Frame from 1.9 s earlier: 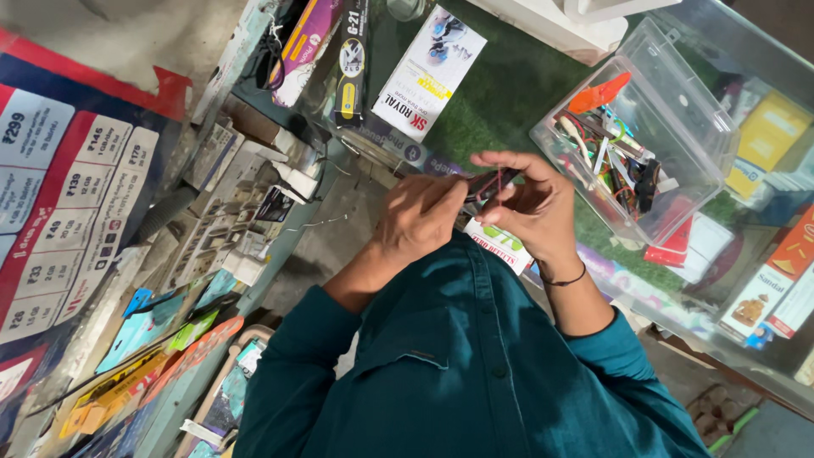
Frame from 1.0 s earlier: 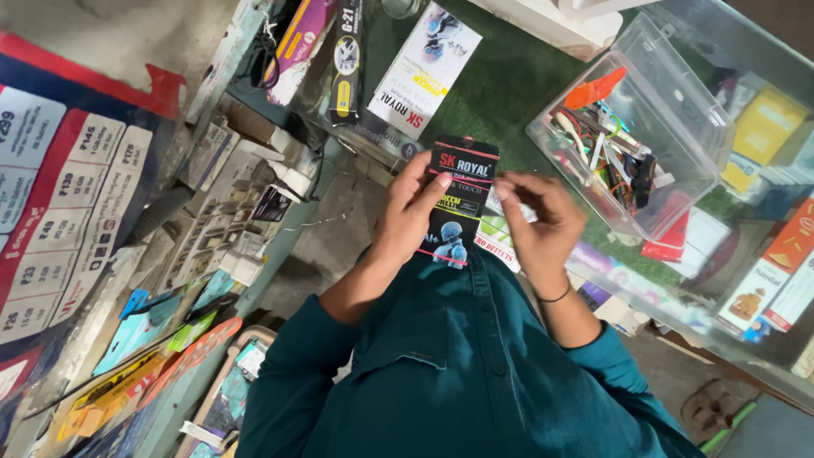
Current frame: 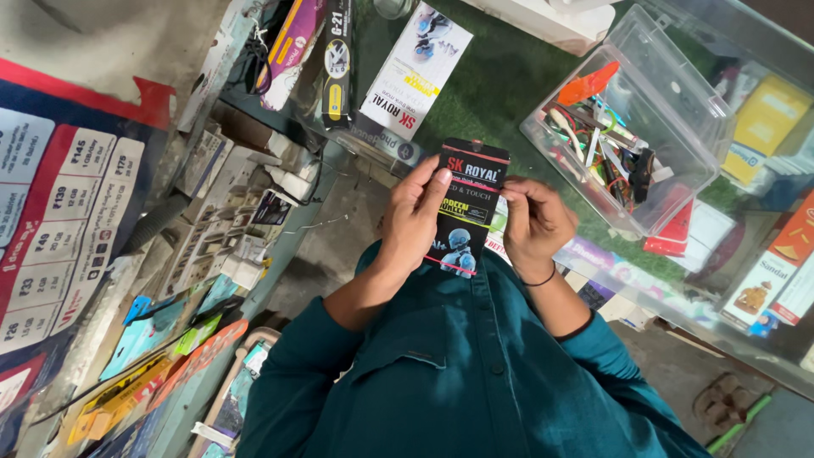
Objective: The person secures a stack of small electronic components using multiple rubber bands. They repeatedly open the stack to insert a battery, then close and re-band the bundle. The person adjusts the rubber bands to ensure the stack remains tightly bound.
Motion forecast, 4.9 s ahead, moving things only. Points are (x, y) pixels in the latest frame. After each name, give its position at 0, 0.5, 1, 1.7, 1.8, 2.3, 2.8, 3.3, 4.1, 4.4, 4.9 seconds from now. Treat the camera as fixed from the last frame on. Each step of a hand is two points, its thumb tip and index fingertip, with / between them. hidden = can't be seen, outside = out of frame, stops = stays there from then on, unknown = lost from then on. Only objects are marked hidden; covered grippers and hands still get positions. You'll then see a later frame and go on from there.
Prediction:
black SK Royal phone screen bundle with rubber bands: (464, 207) (462, 196) (460, 188) (457, 166) (461, 163) (480, 157) (477, 159) (453, 203) stops
left hand: (449, 170)/(467, 154) (444, 163)/(456, 146) (439, 156)/(455, 139) (429, 149)/(439, 126) (432, 155)/(440, 131) (447, 166)/(455, 153) (443, 150)/(436, 139) (441, 115)/(461, 112) (434, 107)/(459, 122) stops
right hand: (511, 185)/(515, 185) (497, 183)/(508, 180) (495, 166)/(503, 158) (474, 185)/(487, 165) (481, 181)/(498, 163) (502, 172)/(519, 169) (500, 175)/(517, 172) (483, 193)/(488, 186) (474, 184)/(481, 181) stops

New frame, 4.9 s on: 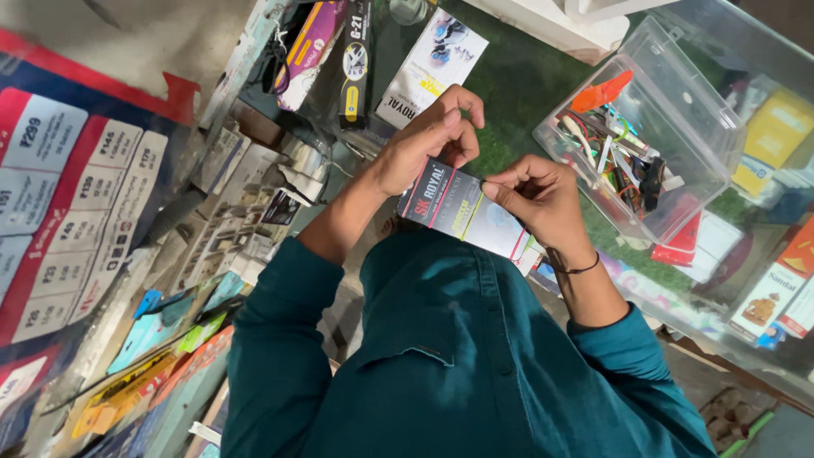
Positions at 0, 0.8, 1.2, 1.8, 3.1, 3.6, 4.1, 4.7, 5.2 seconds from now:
black SK Royal phone screen bundle with rubber bands: (464, 211) (488, 225) (464, 191) (473, 188) (480, 199) (490, 219) (485, 217) (519, 228) (482, 190)
pink rubber band: hidden hidden hidden hidden hidden (644, 182) (608, 440) (521, 213) (516, 157)
left hand: (452, 112)/(474, 124) (491, 194)/(483, 178) (460, 170)/(461, 161) (449, 133)/(462, 145) (486, 189)/(480, 180) (502, 209)/(494, 198) (491, 209)/(492, 195) (493, 232)/(538, 206) (474, 172)/(465, 156)
right hand: (489, 189)/(496, 186) (507, 195)/(509, 187) (491, 192)/(499, 178) (498, 190)/(510, 180) (613, 179)/(610, 173) (646, 202)/(649, 191) (634, 433)/(622, 446) (515, 250)/(528, 175) (559, 259)/(570, 261)

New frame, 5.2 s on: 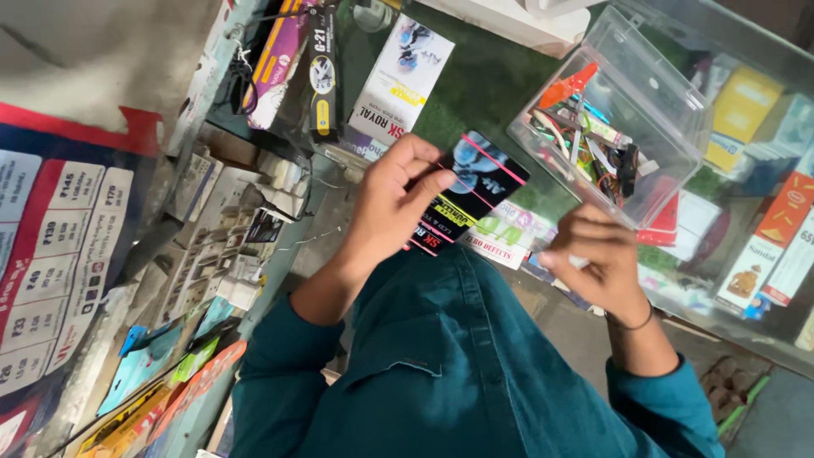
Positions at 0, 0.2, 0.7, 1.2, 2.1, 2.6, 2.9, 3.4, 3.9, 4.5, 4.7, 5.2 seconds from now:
black SK Royal phone screen bundle with rubber bands: (460, 193) (453, 185) (498, 207) (487, 203) (461, 208) (489, 215) (499, 221) (502, 213) (482, 211) stops
pink rubber band: (491, 158) (595, 269) (544, 222) (499, 198) hidden hidden (524, 227) (510, 212) (487, 198) (488, 194) stops
left hand: (451, 176)/(440, 162) (433, 164)/(424, 154) (470, 208)/(471, 201) (468, 204)/(480, 179) (444, 185)/(437, 176) (464, 216)/(454, 211) (472, 230)/(478, 221) (474, 220)/(484, 200) (465, 191)/(462, 183) (461, 181)/(473, 169) stops
right hand: (542, 255)/(554, 256) (638, 293)/(606, 294) (535, 232)/(528, 159) (472, 216)/(518, 173) (569, 239)/(576, 250) (543, 239)/(543, 180) (520, 255)/(522, 183) (490, 224)/(522, 193) (510, 218)/(530, 210) (515, 210)/(524, 200) (515, 208)/(520, 201) (514, 210)/(518, 203)

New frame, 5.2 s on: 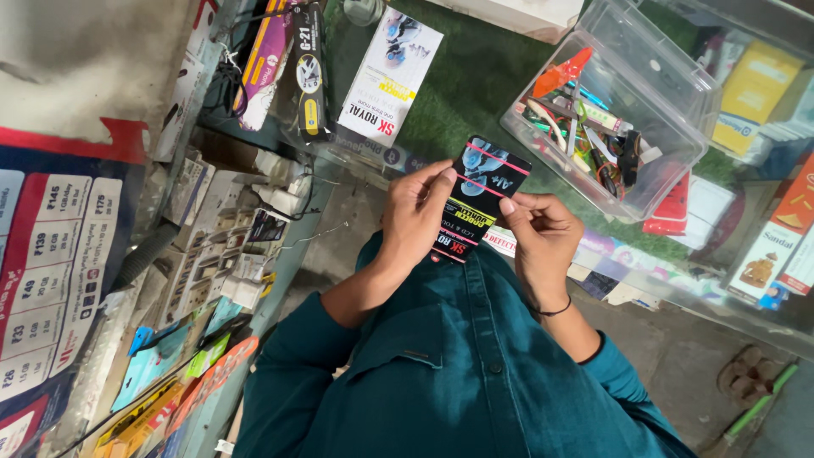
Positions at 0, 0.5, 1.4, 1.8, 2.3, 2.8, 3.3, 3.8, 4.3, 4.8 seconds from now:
black SK Royal phone screen bundle with rubber bands: (476, 201) (489, 191) (524, 188) (519, 188) (527, 191) (531, 192) (521, 170) (543, 175) (531, 170) (562, 146)
pink rubber band: (480, 186) (497, 172) (532, 167) (522, 169) (531, 168) (533, 170) (501, 157) (506, 196) (518, 215) (542, 182)
left hand: (451, 173)/(460, 163) (462, 166)/(479, 157) (483, 193)/(481, 182) (484, 167)/(483, 136) (487, 154)/(512, 113) (488, 155)/(507, 118) (491, 145)/(492, 107) (495, 179)/(489, 123) (524, 121)/(522, 115) (528, 236)/(545, 228)
right hand: (509, 203)/(512, 196) (495, 210)/(504, 201) (528, 211)/(537, 208) (523, 211)/(533, 205) (529, 217)/(528, 195) (532, 221)/(534, 200) (563, 203)/(567, 164) (570, 192)/(585, 173) (550, 209)/(553, 169) (563, 187)/(548, 158)

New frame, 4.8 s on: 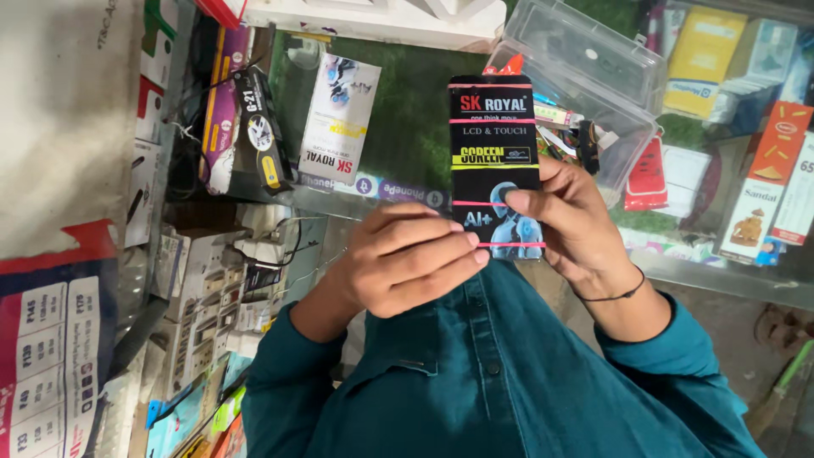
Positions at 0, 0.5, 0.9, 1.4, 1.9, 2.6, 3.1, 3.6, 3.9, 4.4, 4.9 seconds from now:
black SK Royal phone screen bundle with rubber bands: (495, 167) (491, 166) (495, 155) (448, 185) (408, 222) (430, 223) (424, 218) (431, 214) (447, 214) (473, 230) (474, 248)
pink rubber band: (483, 204) (480, 204) (483, 199) (445, 229) (418, 259) (438, 260) (433, 258) (440, 255) (453, 253) (480, 266) (475, 259)
green rubber band: hidden hidden hidden hidden hidden (562, 106) (559, 133) (557, 158) (565, 252) (592, 308) (504, 219)
left hand: (476, 262)/(484, 255) (473, 258)/(484, 254) (476, 267)/(484, 248) (444, 178)/(450, 152) (404, 211)/(405, 186) (433, 212)/(433, 185) (427, 208)/(426, 179) (434, 204)/(434, 178) (454, 203)/(453, 180) (480, 226)/(476, 200) (479, 250)/(473, 226)
right hand: (510, 201)/(492, 174) (508, 198)/(489, 170) (508, 195)/(493, 161) (466, 233)/(477, 223) (561, 133)/(574, 126) (569, 102)/(570, 106) (542, 120)/(539, 110) (569, 156)/(567, 147) (585, 270)/(576, 265) (618, 323)/(595, 315) (510, 268)/(478, 180)

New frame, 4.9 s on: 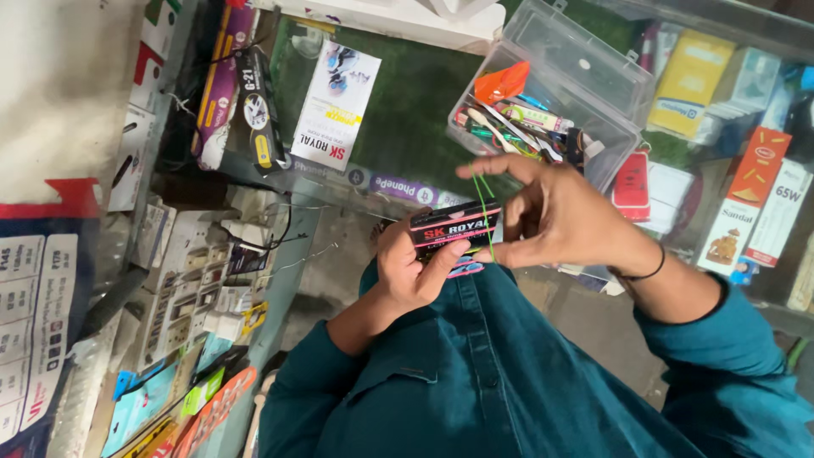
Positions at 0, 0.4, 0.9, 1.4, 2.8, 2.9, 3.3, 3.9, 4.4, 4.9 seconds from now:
black SK Royal phone screen bundle with rubber bands: (455, 237) (445, 237) (416, 202) (402, 179) (448, 208) (455, 218) (458, 220) (417, 166) (408, 160) (476, 203)
pink rubber band: (456, 250) (452, 244) (448, 238) (437, 213) (461, 254) (466, 260) (467, 263) (440, 210) (438, 194) (479, 199)
green rubber band: (486, 210) (467, 232) (425, 192) (421, 173) (471, 199) (482, 208) (479, 204) (436, 163) (418, 154) (476, 201)
left hand: (460, 239)/(456, 215) (448, 237)/(433, 207) (409, 199)/(392, 167) (391, 165)/(376, 139) (452, 198)/(442, 157) (462, 206)/(457, 171) (465, 206)/(462, 174) (411, 146)/(390, 99) (387, 151)/(376, 124) (457, 310)/(453, 301)
right hand: (488, 257)/(464, 171) (466, 273)/(462, 217) (463, 254)/(476, 254) (485, 243)/(517, 242) (499, 169)/(504, 133) (488, 159)/(483, 134) (503, 158)/(484, 124) (466, 250)/(471, 247) (456, 237)/(476, 213) (515, 198)/(527, 172)

